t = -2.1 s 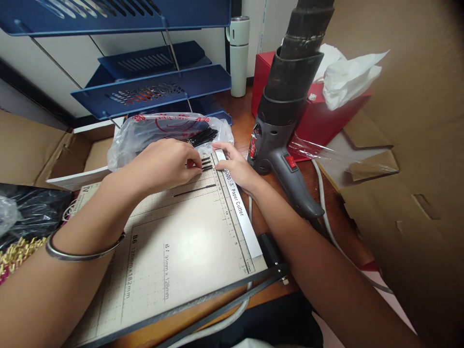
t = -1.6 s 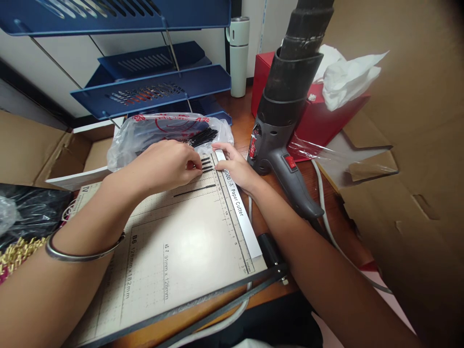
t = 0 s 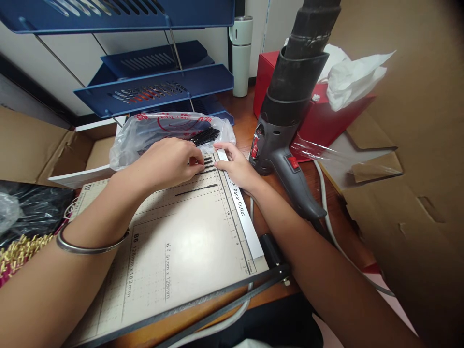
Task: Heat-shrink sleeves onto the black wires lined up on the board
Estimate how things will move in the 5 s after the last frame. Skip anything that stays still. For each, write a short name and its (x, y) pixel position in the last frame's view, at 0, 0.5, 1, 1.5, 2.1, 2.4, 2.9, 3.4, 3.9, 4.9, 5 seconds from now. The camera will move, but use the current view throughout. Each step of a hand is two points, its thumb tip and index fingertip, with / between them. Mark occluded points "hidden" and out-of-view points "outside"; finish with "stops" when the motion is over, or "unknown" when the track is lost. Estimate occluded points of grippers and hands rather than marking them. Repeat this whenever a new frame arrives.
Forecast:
short black wire: (196, 189) (196, 189) (209, 181) (209, 176) (210, 176) (210, 176) (209, 176) (196, 182) (205, 177) stops
left hand: (201, 166)/(201, 169) (203, 164)/(205, 167) (200, 181)/(203, 185) (199, 175)/(203, 179) (200, 175)/(204, 180) (201, 175)/(203, 180) (201, 174)/(203, 180) (197, 155)/(195, 161) (201, 170)/(200, 175) (205, 175)/(203, 181) (205, 175)/(203, 181)
right hand: (215, 165)/(213, 147) (216, 163)/(214, 148) (218, 167)/(213, 147) (218, 173)/(212, 145) (218, 174)/(212, 144) (219, 174)/(213, 144) (219, 174)/(213, 144) (218, 165)/(216, 144) (217, 175)/(213, 142) stops

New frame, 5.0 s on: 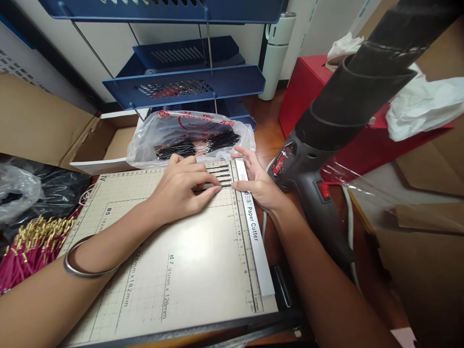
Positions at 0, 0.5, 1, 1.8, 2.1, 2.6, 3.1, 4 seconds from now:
left hand: (220, 185)/(216, 190) (220, 185)/(217, 190) (221, 185)/(217, 190) (219, 175)/(217, 179) (220, 167)/(217, 171) stops
right hand: (230, 187)/(232, 148) (232, 187)/(233, 147) (233, 188)/(232, 149) (233, 170)/(235, 149) (228, 168)/(232, 147) (227, 164)/(231, 148) stops

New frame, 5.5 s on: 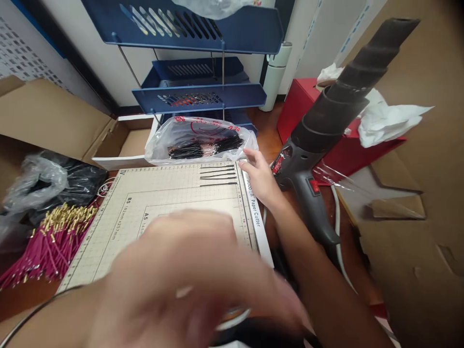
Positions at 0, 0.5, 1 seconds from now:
dark gray heat gun: (316, 133) (311, 143) (311, 145)
right hand: (238, 161)/(241, 150) (305, 202)/(310, 176) (308, 209)/(309, 176)

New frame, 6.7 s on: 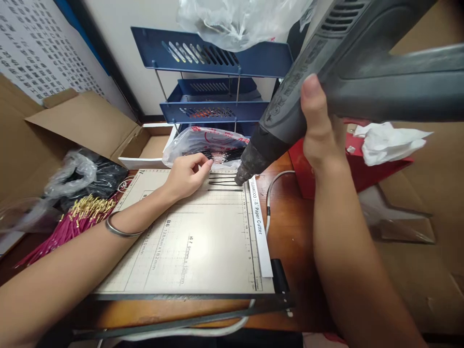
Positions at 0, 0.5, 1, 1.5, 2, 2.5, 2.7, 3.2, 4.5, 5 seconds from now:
dark gray heat gun: (328, 70) (327, 71) (329, 69) (338, 67) (319, 76) (312, 76) (313, 74) (316, 73) (320, 76) (314, 71)
left hand: (212, 162)/(208, 171) (214, 167)/(210, 174) (213, 166)/(212, 168) (232, 205)/(228, 175) (217, 185)/(212, 158) (217, 185)/(209, 159) (214, 179)/(207, 157) (212, 175)/(207, 159) (213, 178)/(216, 171) (217, 186)/(213, 166)
right hand: (300, 84)/(302, 66) (308, 88)/(302, 64) (296, 86)/(309, 63) (316, 80)/(314, 60) (294, 87)/(288, 70) (284, 90)/(281, 77) (292, 88)/(289, 69) (294, 90)/(295, 74) (291, 87)/(305, 66) (297, 86)/(305, 71)

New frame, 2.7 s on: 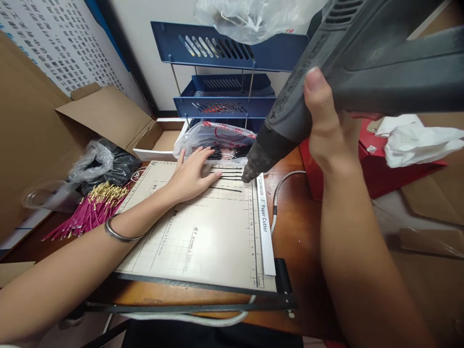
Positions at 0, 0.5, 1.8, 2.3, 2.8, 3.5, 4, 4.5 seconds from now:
dark gray heat gun: (334, 63) (337, 62) (341, 66) (335, 61) (364, 49) (448, 15) (305, 117) (334, 124)
left hand: (221, 174)/(216, 152) (220, 169)/(215, 154) (220, 173)/(224, 167) (224, 181)/(222, 161) (192, 173)/(194, 182) (251, 223)/(261, 230) (333, 185)/(348, 161) (305, 200)/(288, 204)
right hand: (309, 77)/(307, 59) (311, 80)/(313, 65) (308, 77)/(324, 56) (315, 77)/(325, 61) unknown

